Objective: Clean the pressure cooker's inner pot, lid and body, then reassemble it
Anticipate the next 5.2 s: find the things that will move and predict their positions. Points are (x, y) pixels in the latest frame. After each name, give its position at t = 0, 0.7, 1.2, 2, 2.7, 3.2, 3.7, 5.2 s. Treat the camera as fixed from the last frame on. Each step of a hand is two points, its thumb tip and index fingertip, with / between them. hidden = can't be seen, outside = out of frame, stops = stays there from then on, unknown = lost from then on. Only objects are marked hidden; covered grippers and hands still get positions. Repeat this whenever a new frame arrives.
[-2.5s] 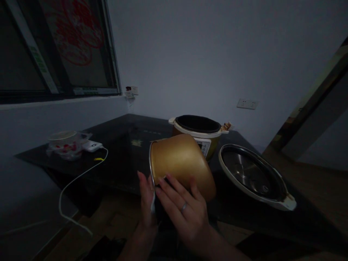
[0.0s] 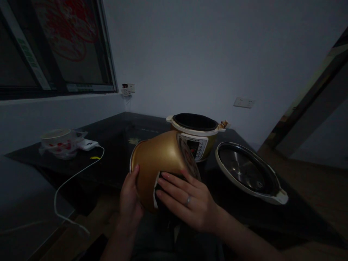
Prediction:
golden inner pot: (163, 168) (161, 170) (162, 178) (162, 178) (161, 176) (161, 179) stops
black and white cloth: (166, 192) (174, 196) (169, 143) (206, 170) (183, 206) (175, 186) (202, 143) (182, 157)
left hand: (142, 167)/(147, 160) (138, 171)/(142, 161) (137, 172)/(141, 165) (129, 176)/(133, 163) (128, 176)/(140, 167) (136, 177)/(140, 169) (137, 179)/(137, 167) (135, 178)/(138, 167)
right hand: (170, 201)/(158, 195) (182, 203)/(167, 194) (176, 148)/(158, 137) (205, 166)/(203, 161) (176, 223)/(179, 196) (178, 192)/(166, 163) (196, 142)/(192, 134) (180, 173)/(170, 154)

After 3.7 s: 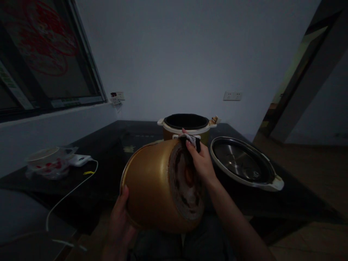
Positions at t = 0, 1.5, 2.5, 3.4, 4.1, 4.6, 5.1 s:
golden inner pot: (162, 186) (159, 186) (158, 179) (163, 186) (164, 188) (165, 190) (161, 186)
black and white cloth: (192, 143) (169, 160) (194, 195) (203, 159) (189, 148) (190, 148) (160, 196)
left hand: (132, 189)/(132, 176) (130, 188)/(133, 176) (124, 187)/(128, 177) (129, 187)/(133, 179) (131, 190)/(131, 177) (130, 191)/(130, 180) unknown
right hand: (186, 142)/(182, 135) (169, 177)/(157, 159) (195, 203)/(193, 187) (202, 159)/(200, 152) (194, 156)/(187, 142) (191, 156)/(186, 136) (167, 218)/(144, 206)

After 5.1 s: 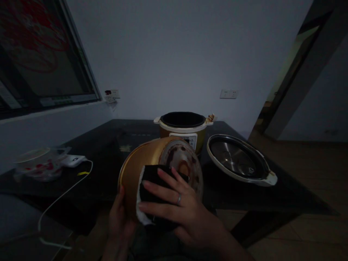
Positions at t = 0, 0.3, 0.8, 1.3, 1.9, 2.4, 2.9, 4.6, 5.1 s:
golden inner pot: (158, 184) (156, 182) (156, 181) (155, 176) (157, 178) (153, 180) (144, 175) hidden hidden
black and white cloth: (157, 194) (170, 164) (176, 151) (165, 194) (193, 162) (176, 202) (147, 178) (208, 205) (200, 208)
right hand: (163, 216)/(140, 205) (175, 181)/(161, 160) (174, 168)/(166, 149) (178, 209)/(156, 190) (193, 171)/(192, 154) (173, 221)/(164, 210) (141, 203)/(125, 189) (189, 237)/(197, 225) (175, 229)/(169, 230)

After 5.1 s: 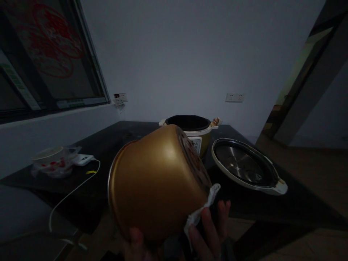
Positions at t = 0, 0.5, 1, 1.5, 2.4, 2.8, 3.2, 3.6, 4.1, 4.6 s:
golden inner pot: hidden (155, 172) (138, 158) (128, 158) (130, 159) (128, 158) stops
black and white cloth: (203, 214) (175, 192) (159, 180) (148, 181) (147, 183) (143, 179) (143, 177) (158, 172) (174, 176) (175, 177)

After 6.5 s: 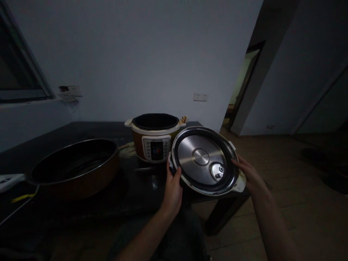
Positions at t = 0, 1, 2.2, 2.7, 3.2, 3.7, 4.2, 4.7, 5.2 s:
black and white cloth: (172, 167) (123, 198) (149, 178) (157, 160) (168, 162) (164, 160) (178, 173) (175, 185) (171, 179)
pressure cooker lid: (204, 160) (164, 180) stops
left hand: (179, 168)/(172, 158) (130, 193)/(127, 186) (153, 191)/(156, 172) (163, 168)/(162, 153) (173, 174)/(180, 160) (171, 170)/(170, 152) (181, 190)/(188, 172) (174, 202)/(184, 184) (173, 196)/(180, 177)
right hand: (230, 160)/(228, 152) (192, 177)/(199, 164) (190, 178)/(198, 165) stops

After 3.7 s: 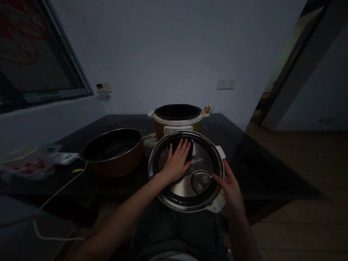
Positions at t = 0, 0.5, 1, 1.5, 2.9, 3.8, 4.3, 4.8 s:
black and white cloth: (185, 151) (200, 165) (197, 176) (193, 170) (195, 186) (183, 187) (173, 165) (174, 154)
left hand: (192, 161)/(191, 143) (202, 183)/(211, 165) (195, 193)/(207, 177) (194, 187)/(203, 169) (196, 207)/(203, 181) (196, 219)/(187, 184) (190, 183)/(176, 163) (186, 166)/(177, 150)

